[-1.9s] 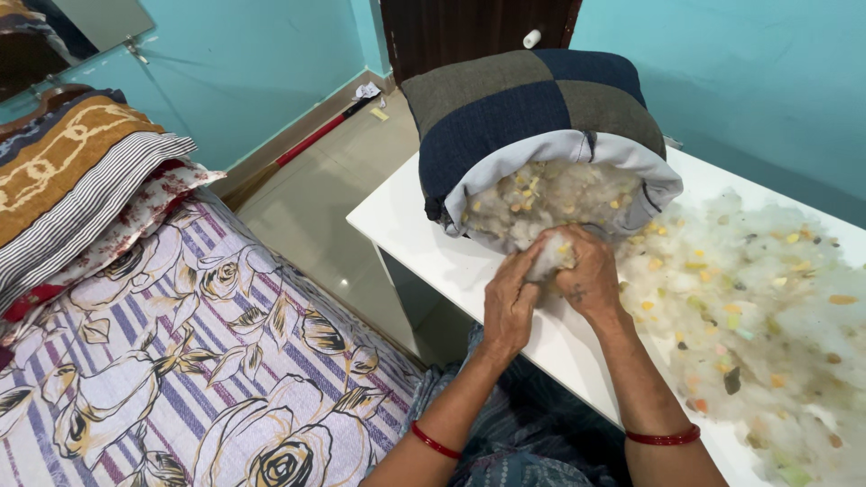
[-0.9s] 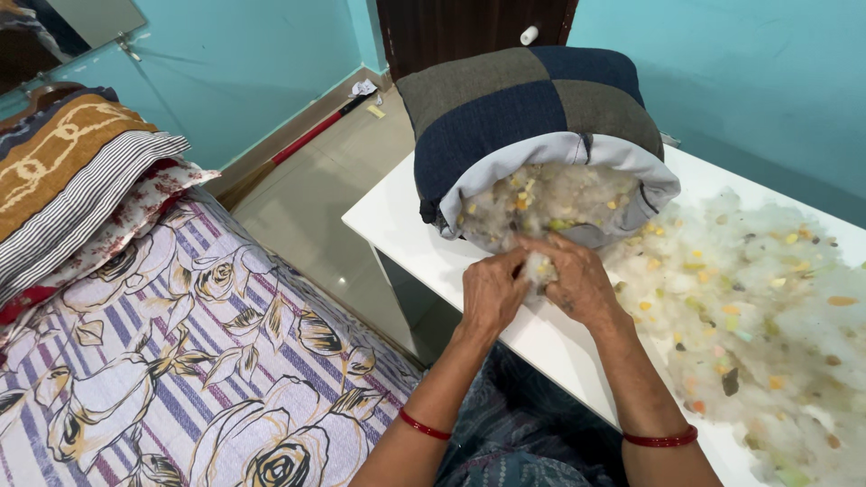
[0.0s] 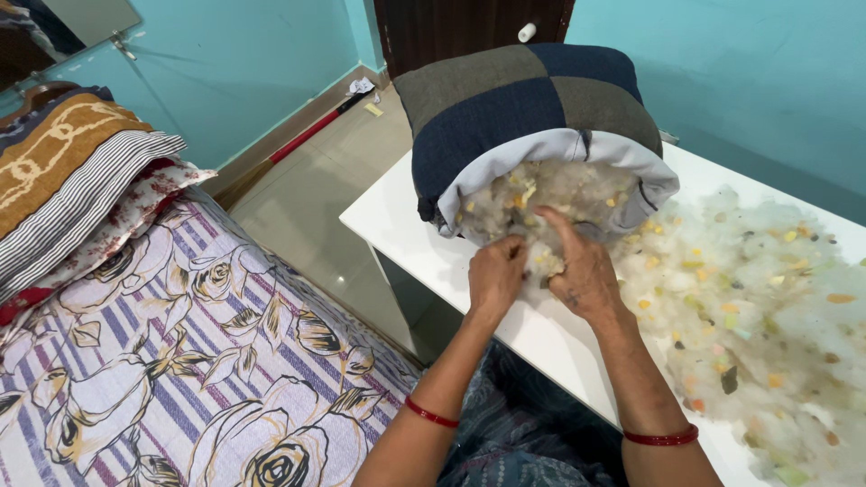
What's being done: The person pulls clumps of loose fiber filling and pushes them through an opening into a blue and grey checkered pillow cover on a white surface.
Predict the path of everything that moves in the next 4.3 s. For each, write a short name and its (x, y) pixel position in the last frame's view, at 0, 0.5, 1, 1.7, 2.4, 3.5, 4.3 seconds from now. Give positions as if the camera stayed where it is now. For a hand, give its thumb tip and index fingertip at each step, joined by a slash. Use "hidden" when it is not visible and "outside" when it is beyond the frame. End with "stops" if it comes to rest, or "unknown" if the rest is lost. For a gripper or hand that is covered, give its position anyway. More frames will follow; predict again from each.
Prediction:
clump of fiber filling: (543, 260) (546, 258) (539, 264) (551, 261) (546, 262) (524, 265) (507, 270)
left hand: (524, 248)/(526, 247) (495, 208)/(508, 210) (513, 251)/(519, 259) (505, 182)/(510, 185) (524, 248)/(529, 248) (503, 253)/(498, 249) (486, 271)/(489, 269)
right hand: (560, 274)/(541, 213) (548, 268)/(546, 237) (554, 276)/(532, 225) (548, 276)/(546, 239) (563, 274)/(547, 237) (544, 272)/(518, 221) (523, 288)/(494, 233)

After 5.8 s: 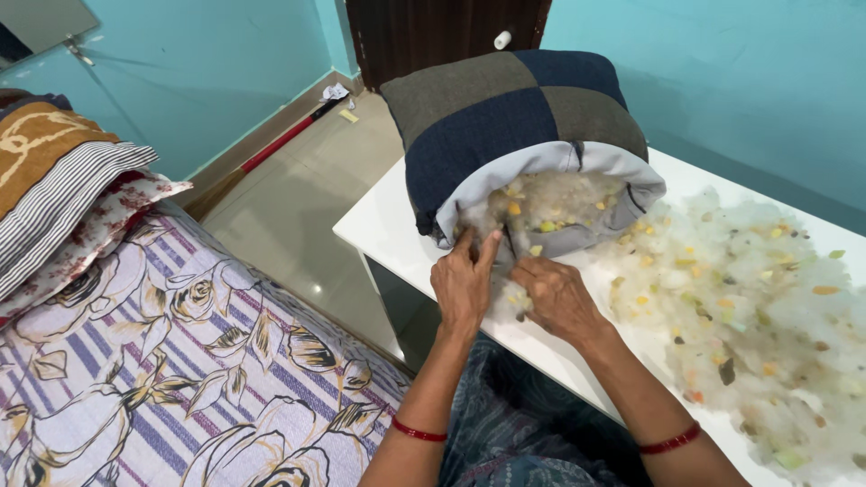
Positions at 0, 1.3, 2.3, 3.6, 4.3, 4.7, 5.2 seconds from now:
clump of fiber filling: (513, 296) (590, 286) hidden hidden hidden hidden hidden
small clump of white fiber filling: hidden hidden hidden hidden (492, 190) (502, 237) (516, 250)
left hand: (492, 232)/(478, 233) (560, 270)/(548, 260) (700, 337)/(707, 321) (487, 244)/(474, 207) (474, 211)/(475, 213) (462, 196)/(478, 220) (465, 214)/(475, 217)
right hand: (528, 308)/(515, 277) (602, 293)/(595, 254) (582, 360)/(604, 249) (504, 242)/(505, 243) (504, 170)/(500, 178) (505, 255)/(505, 260) (522, 269)/(538, 274)

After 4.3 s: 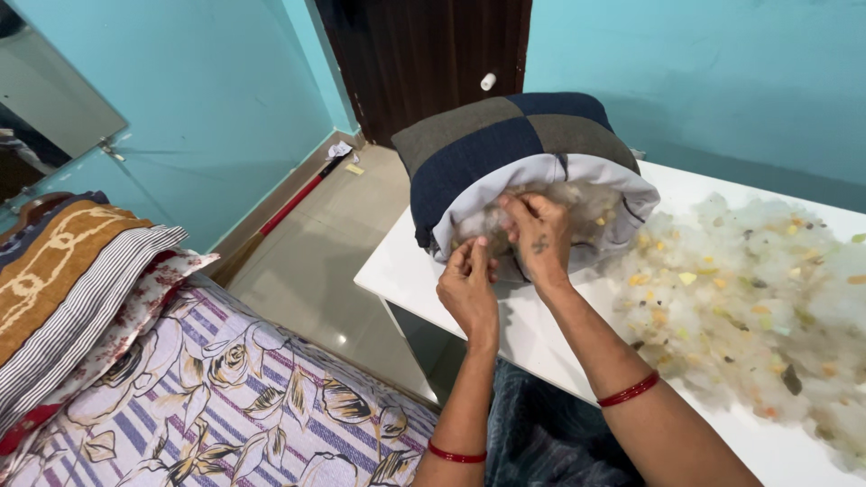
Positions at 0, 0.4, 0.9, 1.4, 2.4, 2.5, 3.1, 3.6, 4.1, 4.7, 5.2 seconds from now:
small clump of white fiber filling: (495, 219) (511, 261) (526, 272) (505, 271) (514, 279) (518, 282) (518, 290) (516, 284) stops
left hand: (481, 240)/(482, 242) (468, 228)/(486, 248) (473, 244)/(483, 246) (510, 276)/(506, 279) (516, 283)/(508, 296) (514, 282)/(510, 288) (479, 250)/(457, 237) (475, 258)/(470, 257) (482, 254)/(469, 254) (484, 271)/(477, 267) (468, 258)/(465, 256)
right hand: (504, 200)/(500, 208) (516, 278)/(517, 282) (534, 290)/(550, 292) (515, 279)/(498, 256) (521, 279)/(499, 258) (521, 280)/(508, 267) (510, 301)/(523, 294) (510, 297)/(515, 267) (513, 287)/(511, 279) (509, 292)/(510, 239) (528, 293)/(511, 270)

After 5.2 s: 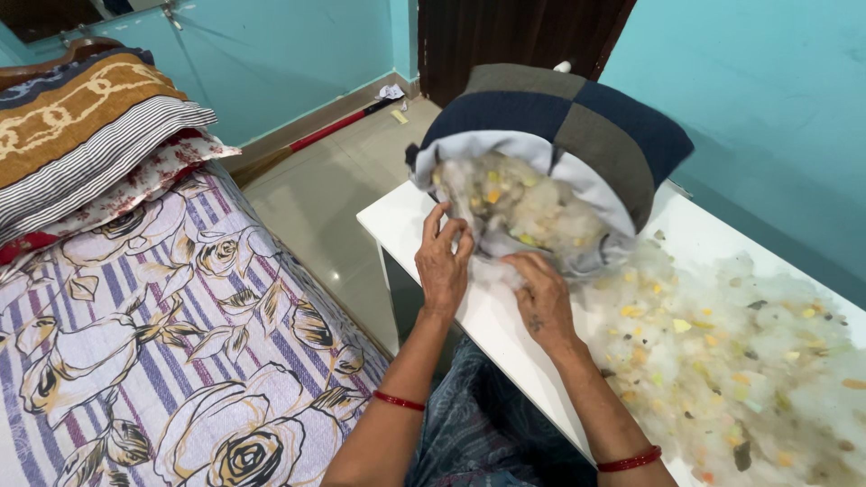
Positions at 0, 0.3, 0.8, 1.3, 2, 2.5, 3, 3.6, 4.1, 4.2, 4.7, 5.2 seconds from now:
small clump of white fiber filling: (501, 273) (520, 269) (531, 275) (543, 282) (548, 272) (553, 277) (551, 274) (546, 281) (554, 275) (554, 277) (560, 270) (551, 279)
left hand: (467, 234)/(464, 231) (508, 285)/(505, 276) (494, 225)/(489, 212) (536, 272)/(535, 266) (534, 255)/(529, 258) (549, 213)/(539, 213) (542, 262)/(541, 259) (538, 216)/(533, 215) (553, 246)/(548, 248) (561, 222)/(553, 221) (548, 237)/(546, 235) (551, 218)/(546, 224)
right hand: (513, 287)/(504, 258) (528, 282)/(525, 243) (527, 279)/(529, 259) (536, 274)/(531, 252) (542, 285)/(549, 242) (545, 274)/(547, 265) (545, 283)/(550, 236) (537, 279)/(543, 275) (551, 274)/(555, 269) (552, 278)/(553, 269) (555, 271)/(564, 249) (550, 279)/(551, 278)

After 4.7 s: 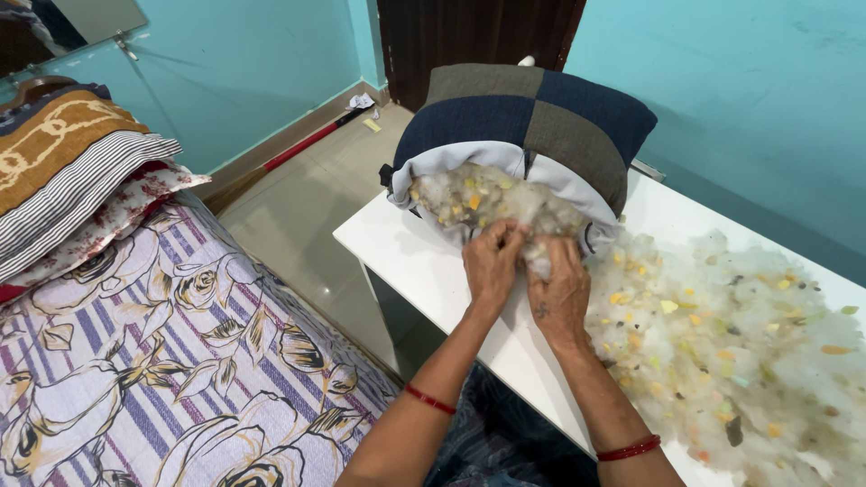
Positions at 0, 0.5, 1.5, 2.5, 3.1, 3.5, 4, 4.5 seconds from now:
small clump of white fiber filling: (537, 260) (529, 270) (521, 265) (521, 267) (526, 258) (519, 268) (527, 257) (525, 272)
left hand: (522, 229)/(521, 227) (523, 210)/(520, 216) (521, 222)/(516, 223) (510, 216)/(507, 206) (519, 250)/(515, 244) (516, 222)/(508, 213) (506, 242)/(506, 241) (521, 221)/(512, 208)
right hand: (532, 262)/(538, 239) (528, 270)/(529, 269) (523, 275)/(524, 256) (526, 277)/(529, 250) (531, 276)/(534, 223) (531, 281)/(528, 257) (526, 279)/(541, 230) (521, 276)/(525, 264)

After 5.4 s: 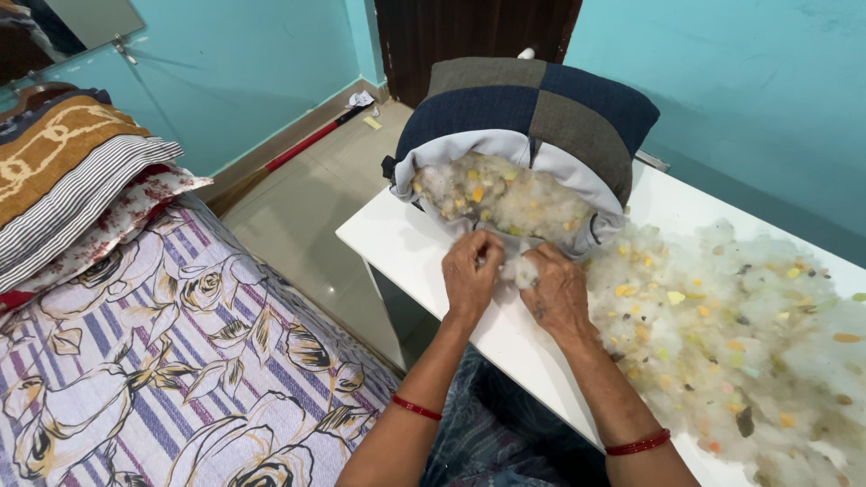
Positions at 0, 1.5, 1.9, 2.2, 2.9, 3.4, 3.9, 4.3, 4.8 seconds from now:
small clump of white fiber filling: (520, 272) (520, 267) (523, 269) (521, 256) (518, 252) (517, 272) (515, 240) (512, 238) (509, 235)
left hand: (497, 247)/(497, 245) (512, 241)/(513, 239) (513, 235)/(500, 219) (512, 237)/(510, 228) (503, 244)/(508, 226) (513, 236)/(515, 219) (504, 228)/(506, 224) (513, 229)/(500, 205) (501, 223)/(494, 215)
right hand: (528, 285)/(523, 257) (530, 286)/(520, 234) (526, 289)/(524, 256) (526, 273)/(519, 230) (517, 262)/(527, 228) (532, 284)/(523, 257) (528, 243)/(532, 234) (531, 293)/(527, 273) (526, 236)/(526, 226)

